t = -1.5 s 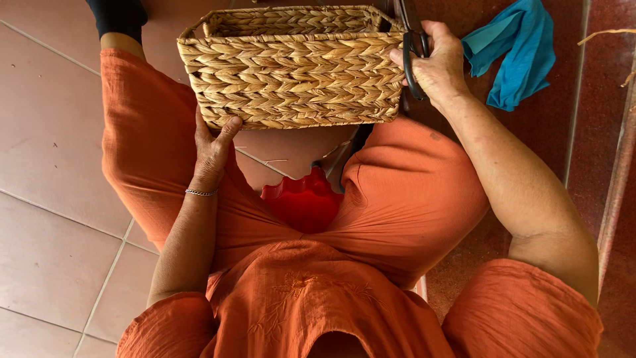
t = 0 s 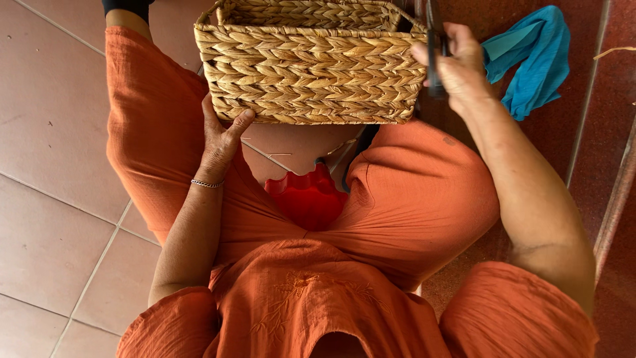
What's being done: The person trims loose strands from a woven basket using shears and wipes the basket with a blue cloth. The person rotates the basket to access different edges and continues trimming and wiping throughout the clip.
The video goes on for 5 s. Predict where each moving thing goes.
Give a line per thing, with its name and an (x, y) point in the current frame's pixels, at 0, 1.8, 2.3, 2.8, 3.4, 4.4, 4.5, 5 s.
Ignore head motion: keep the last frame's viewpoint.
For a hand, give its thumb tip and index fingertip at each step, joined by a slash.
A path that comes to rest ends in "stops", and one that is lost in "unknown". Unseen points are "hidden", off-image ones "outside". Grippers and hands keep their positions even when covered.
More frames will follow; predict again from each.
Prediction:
woven rectangular basket: (310, 62) hidden hidden (295, 61) (308, 78) (319, 71) (326, 68) (322, 62)
black-handled metal shears: (434, 45) (446, 105) (454, 93) (442, 98) (436, 65) (484, 37) (512, 50) (442, 49)
right hand: (413, 53)/(438, 28) (447, 126)/(450, 102) (454, 105)/(442, 81) (452, 128)/(450, 89) (430, 74)/(423, 66) (490, 51)/(472, 30) (524, 64)/(494, 43) (441, 39)/(437, 26)

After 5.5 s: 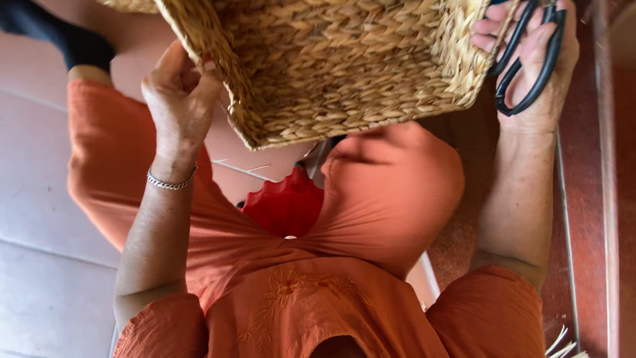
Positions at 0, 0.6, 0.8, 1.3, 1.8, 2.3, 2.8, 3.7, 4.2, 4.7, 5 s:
woven rectangular basket: (343, 55) (414, 83) (407, 97) (423, 84) (428, 93) (428, 96) (427, 93) (422, 95) (424, 94) (428, 89) (431, 88)
black-handled metal shears: (535, 25) (541, 117) (525, 141) (555, 128) (456, 159) (433, 127) (430, 126) (440, 121) (442, 116) (427, 104) (416, 62)
left hand: (206, 65)/(212, 50) (316, 45)/(318, 9) (297, 89)/(301, 39) (307, 84)/(305, 27) (322, 104)/(314, 44) (321, 108)/(322, 58) (322, 101)/(324, 49) (319, 98)/(320, 49) (322, 95)/(324, 45) (326, 88)/(324, 29) (325, 88)/(324, 27)
right hand: (547, 32)/(519, 5) (542, 126)/(550, 103) (522, 151)/(541, 125) (545, 134)/(582, 119) (447, 179)/(463, 155) (432, 146)/(438, 124) (429, 147)/(434, 125) (430, 141)/(445, 121) (442, 138)/(448, 115) (417, 122)/(434, 96) (402, 69)/(415, 49)

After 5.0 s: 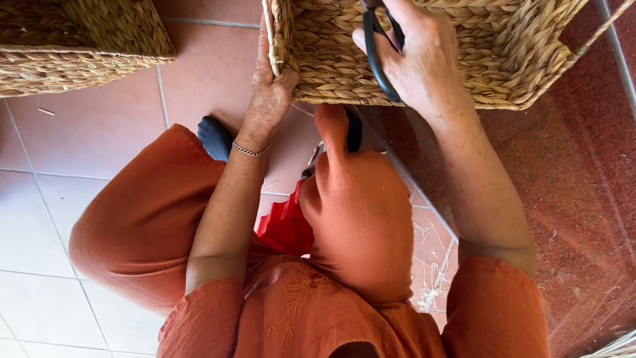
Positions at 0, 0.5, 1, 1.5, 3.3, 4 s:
woven rectangular basket: (417, 34) (424, 27) (412, 35) (402, 53) outside (350, 19)
black-handled metal shears: (376, 15) (401, 8) outside (606, 55) (481, 49) (529, 126)
left hand: (293, 76)/(266, 7) (299, 66)/outside (283, 40)/(282, 13) (269, 62)/(261, 9) (303, 59)/(287, 20) outside
right hand: (361, 31)/outside (388, 22)/(403, 1) (607, 43)/outside (567, 73)/(632, 34) (467, 55)/(483, 37) (510, 148)/(534, 128)

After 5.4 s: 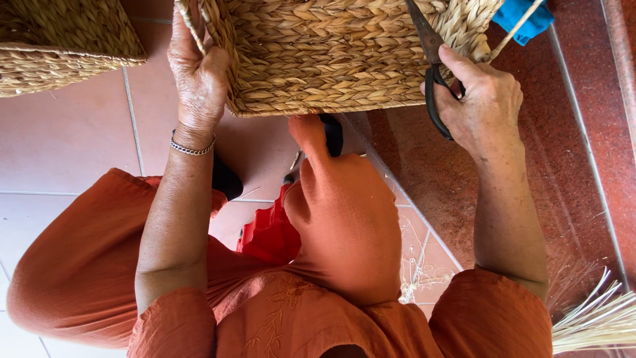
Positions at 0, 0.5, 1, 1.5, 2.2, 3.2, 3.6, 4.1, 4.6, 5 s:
woven rectangular basket: (343, 42) (339, 41) (345, 36) (342, 53) (348, 54) (351, 53) (355, 51) (350, 51) (346, 48) (341, 47)
black-handled metal shears: (435, 62) (420, 56) (420, 42) (420, 85) (403, 73) (392, 82) (386, 72) (409, 73) (386, 84) (447, 77)
left hand: (216, 56)/outside (213, 61)/outside (214, 51)/outside (222, 90)/(181, 34) (230, 91)/(201, 34) (232, 85)/(201, 27) (235, 84)/(201, 27) (238, 80)/(201, 28) (238, 79)/(200, 21) (232, 72)/(199, 5)
right hand: (433, 85)/(444, 55) (421, 83)/(430, 51) (423, 63)/(429, 33) (430, 107)/(428, 83) (417, 101)/(409, 73) (402, 110)/(397, 83) (399, 96)/(392, 74) (415, 97)/(412, 72) (394, 109)/(391, 80) (438, 88)/(445, 69)

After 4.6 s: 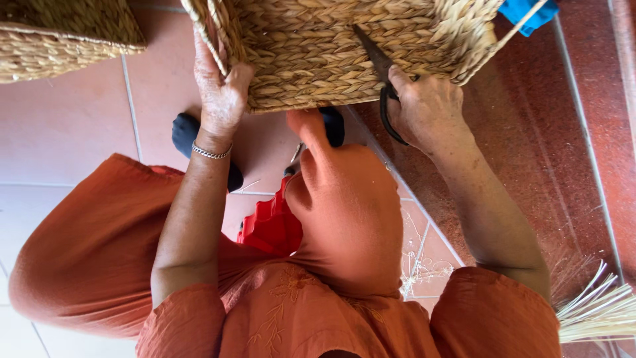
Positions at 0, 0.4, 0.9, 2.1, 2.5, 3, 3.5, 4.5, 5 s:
woven rectangular basket: (348, 40) (343, 39) (343, 39) (343, 32) (340, 28) (342, 23) (344, 22) (329, 21) (337, 15)
black-handled metal shears: (388, 78) (450, 70) (448, 67) (448, 51) (441, 32) (443, 30) (445, 42) (495, 43) (471, 9)
left hand: (239, 71)/(200, 10) (233, 64)/outside (234, 75)/(208, 5) (231, 65)/outside (232, 59)/outside (230, 53)/outside (231, 43)/outside (237, 47)/(223, 21) (217, 65)/(217, 31)
right hand: (395, 103)/(393, 73) (441, 81)/(447, 62) (456, 60)/(445, 63) (473, 43)/(450, 47) (475, 33)/(449, 49) (474, 30)/(443, 32) (474, 40)/(449, 46) (478, 64)/(507, 22) (459, 43)/(483, 1)

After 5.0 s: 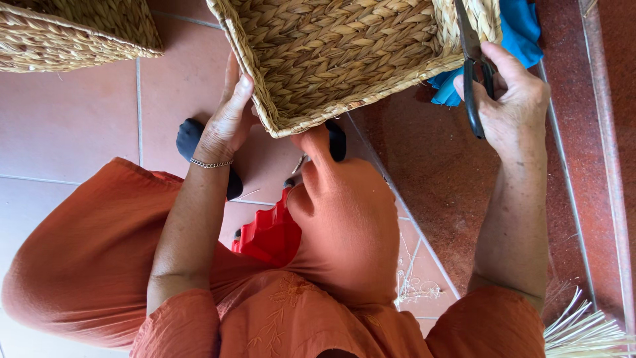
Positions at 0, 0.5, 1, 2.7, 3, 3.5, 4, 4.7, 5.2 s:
woven rectangular basket: (356, 48) (350, 48) (348, 53) (353, 50) (353, 49) (352, 51) (357, 48) (397, 54) (401, 67)
black-handled metal shears: (472, 55) (427, 12) (423, 19) (410, 19) (420, 20) (411, 20) (415, 16) (423, 71) (383, 75)
left hand: (243, 81)/(238, 49) (270, 98)/(220, 39) (268, 107)/(224, 36) (266, 105)/(225, 35) (265, 102)/(225, 33) (265, 105)/(225, 34) (272, 98)/(227, 40) (291, 96)/(266, 28) (261, 66)/(265, 41)
right hand: (461, 83)/(483, 50) (428, 28)/outside (423, 28)/(428, 2) (416, 36)/(418, 7) (424, 41)/(425, 10) (416, 45)/(416, 11) (424, 37)/(422, 7) (436, 90)/(434, 61) (395, 97)/(386, 70)

